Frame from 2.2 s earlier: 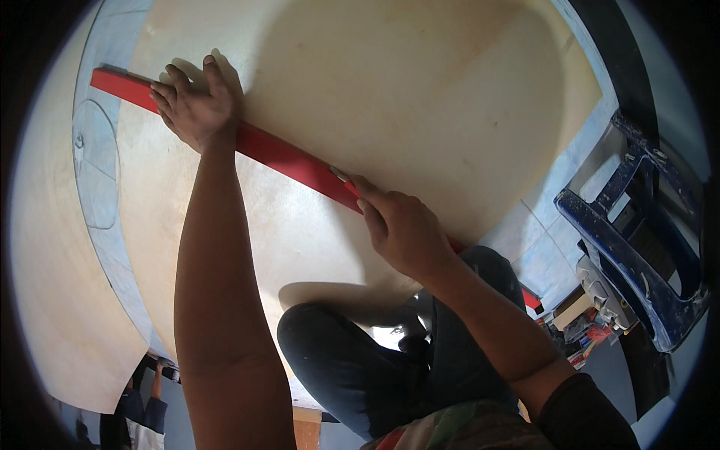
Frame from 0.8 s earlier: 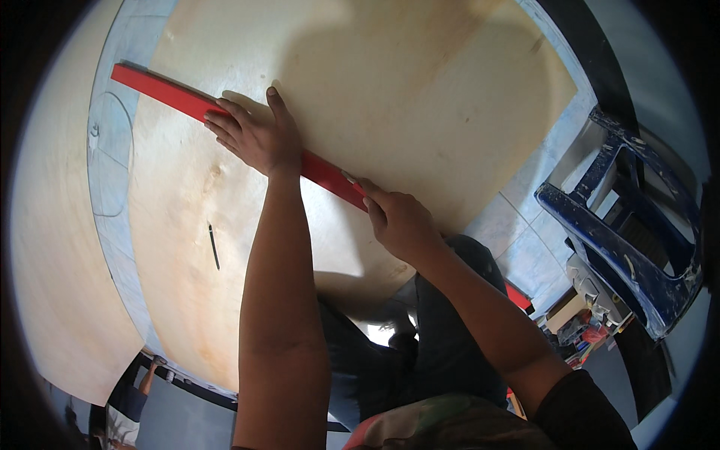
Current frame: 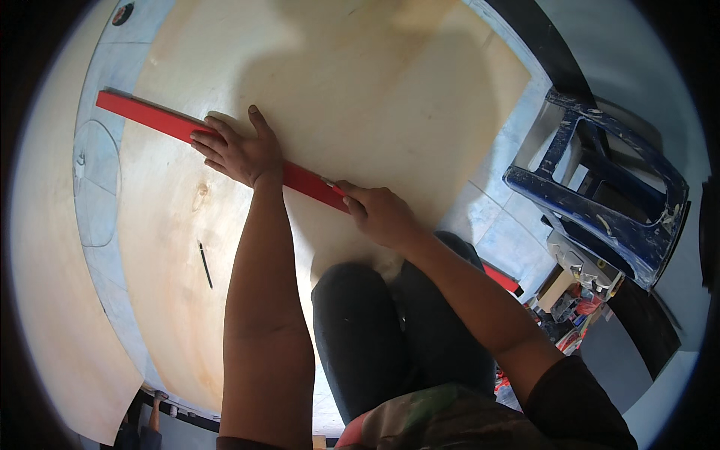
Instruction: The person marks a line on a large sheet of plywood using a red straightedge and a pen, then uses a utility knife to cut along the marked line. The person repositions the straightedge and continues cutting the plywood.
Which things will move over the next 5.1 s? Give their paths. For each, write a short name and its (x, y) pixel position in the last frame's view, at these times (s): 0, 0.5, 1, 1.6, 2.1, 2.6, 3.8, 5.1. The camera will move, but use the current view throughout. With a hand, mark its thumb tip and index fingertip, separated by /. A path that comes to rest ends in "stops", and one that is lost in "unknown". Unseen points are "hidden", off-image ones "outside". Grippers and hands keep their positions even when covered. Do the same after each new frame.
red utility knife: (342, 192) (340, 193) (334, 192) (370, 207) (387, 216) (407, 227) (414, 231) (423, 236)
left hand: (256, 106)/(206, 116) (254, 107)/(207, 113) (245, 107)/(191, 120) (251, 106)/(190, 120) (258, 103)/(197, 117) (253, 104)/(197, 120) (359, 137)/(287, 136) (373, 145)/(296, 128)
right hand: (351, 200)/(341, 183) (345, 204)/(333, 185) (338, 198)/(328, 183) (374, 215)/(363, 196) (397, 225)/(383, 208) (417, 236)/(406, 217) (424, 240)/(414, 224) (431, 244)/(422, 230)

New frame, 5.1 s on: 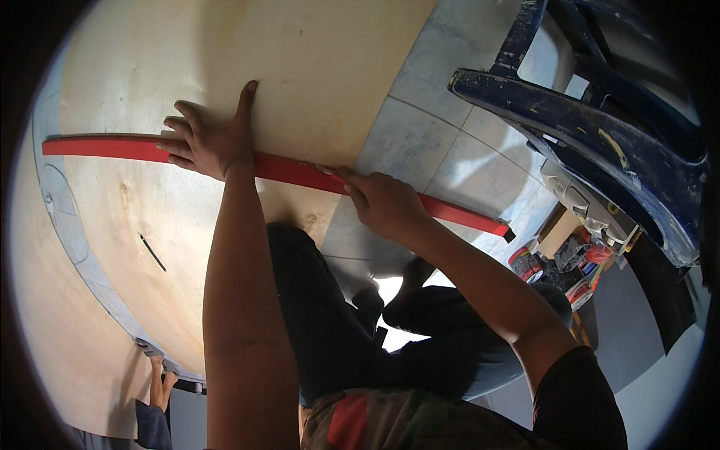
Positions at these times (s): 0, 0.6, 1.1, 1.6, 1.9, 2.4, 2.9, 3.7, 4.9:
red utility knife: (341, 179) (358, 182) (372, 186) (375, 187) (386, 191) (427, 189) (459, 275) (566, 71) outside
right hand: (352, 189)/(342, 171) (369, 191)/(357, 174) (384, 194)/(372, 178) (386, 194)/(374, 178) (397, 198)/(386, 180) (415, 208)/(422, 173) (425, 293)/(436, 245) (415, 212)/(367, 109) outside

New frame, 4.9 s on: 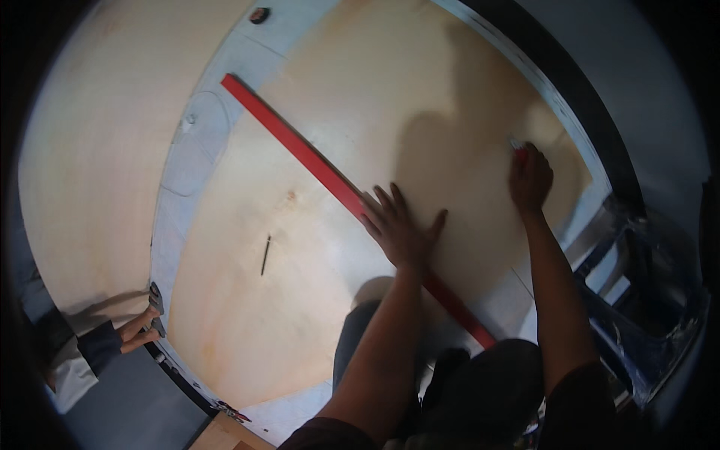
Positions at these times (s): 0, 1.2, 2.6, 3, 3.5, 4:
left hand: (444, 213)/(390, 184) (437, 211)/(385, 184) (443, 213)/(386, 188) (444, 215)/(388, 187) (437, 224)/(387, 193) (438, 226)/(386, 191)

